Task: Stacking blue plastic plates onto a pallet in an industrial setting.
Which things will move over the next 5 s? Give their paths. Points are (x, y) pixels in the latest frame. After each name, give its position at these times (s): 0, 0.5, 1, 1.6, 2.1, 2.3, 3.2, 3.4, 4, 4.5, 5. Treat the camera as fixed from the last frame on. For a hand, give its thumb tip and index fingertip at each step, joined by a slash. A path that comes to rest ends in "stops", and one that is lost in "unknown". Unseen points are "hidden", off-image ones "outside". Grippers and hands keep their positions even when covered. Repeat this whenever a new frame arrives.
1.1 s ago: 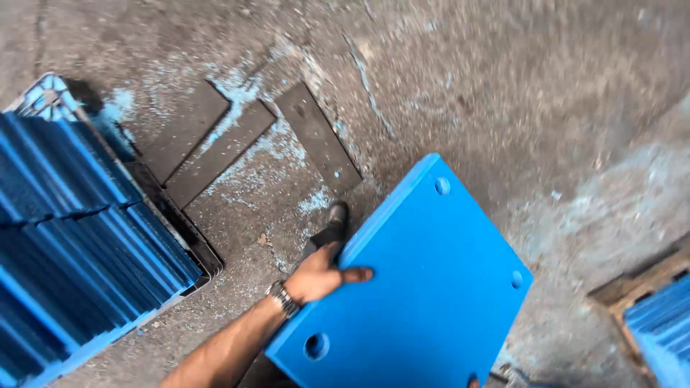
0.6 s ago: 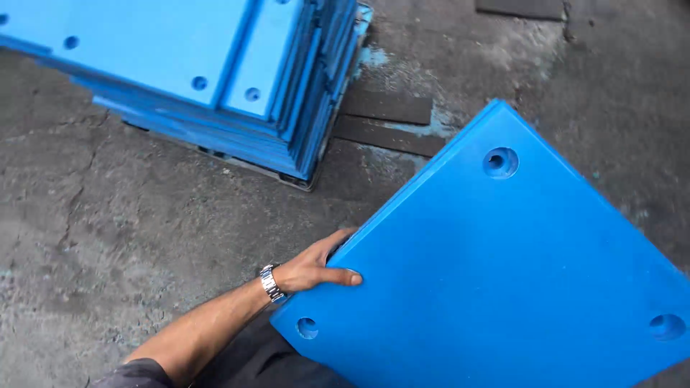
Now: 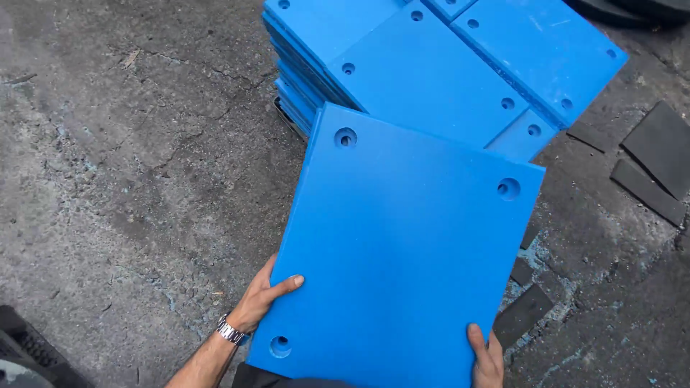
blue plastic plate with four holes: (397, 253) (297, 131) (279, 57) (331, 55) (322, 47) (320, 47) (355, 77) (361, 84) (361, 63) (386, 26) (386, 26)
blue plastic plate with four holes: (429, 86) (429, 86) (429, 86) (429, 86) (429, 86) (429, 86) (429, 86) (429, 86) (429, 86) (429, 86) (472, 97)
left hand: (301, 283)/(298, 253) (227, 102)/(224, 116) outside outside outside outside outside outside outside (374, 9)/outside (395, 113)/(432, 105)
right hand: (480, 330)/(471, 321) (362, 83)/(371, 102) (328, 3)/(335, 38) (321, 21)/(316, 45) (303, 11)/(301, 32) (298, 7)/(294, 31) (320, 33)/(309, 60) (323, 48)/(310, 73) (327, 41)/(317, 58) (317, 96)/(313, 95) (385, 136)/(378, 147)

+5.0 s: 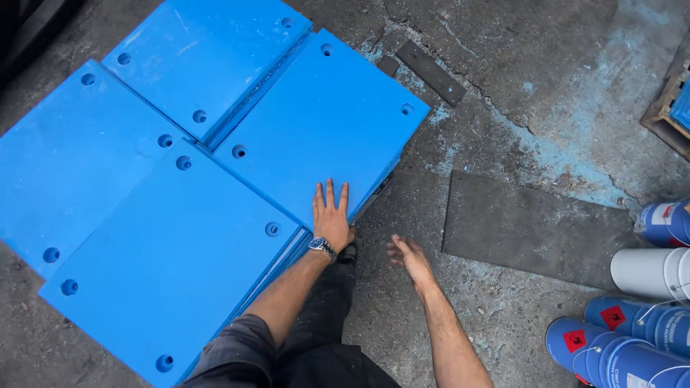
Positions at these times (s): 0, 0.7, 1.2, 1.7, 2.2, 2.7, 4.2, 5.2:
blue plastic plate with four holes: (323, 131) (305, 92) (349, 126) stops
left hand: (348, 225)/(342, 181) (334, 190)/(323, 146) (327, 191)/(318, 198) (341, 261)/(344, 263) (363, 285)/(365, 285) (435, 363)/(437, 360) outside (442, 297)/(436, 296)
right hand: (394, 235)/(392, 238) (374, 112)/(391, 117) (392, 107)/(393, 116) (449, 127)/(448, 132) (443, 155)/(439, 163) (447, 223)/(447, 227) (458, 336)/(458, 334) (533, 270)/(524, 271)

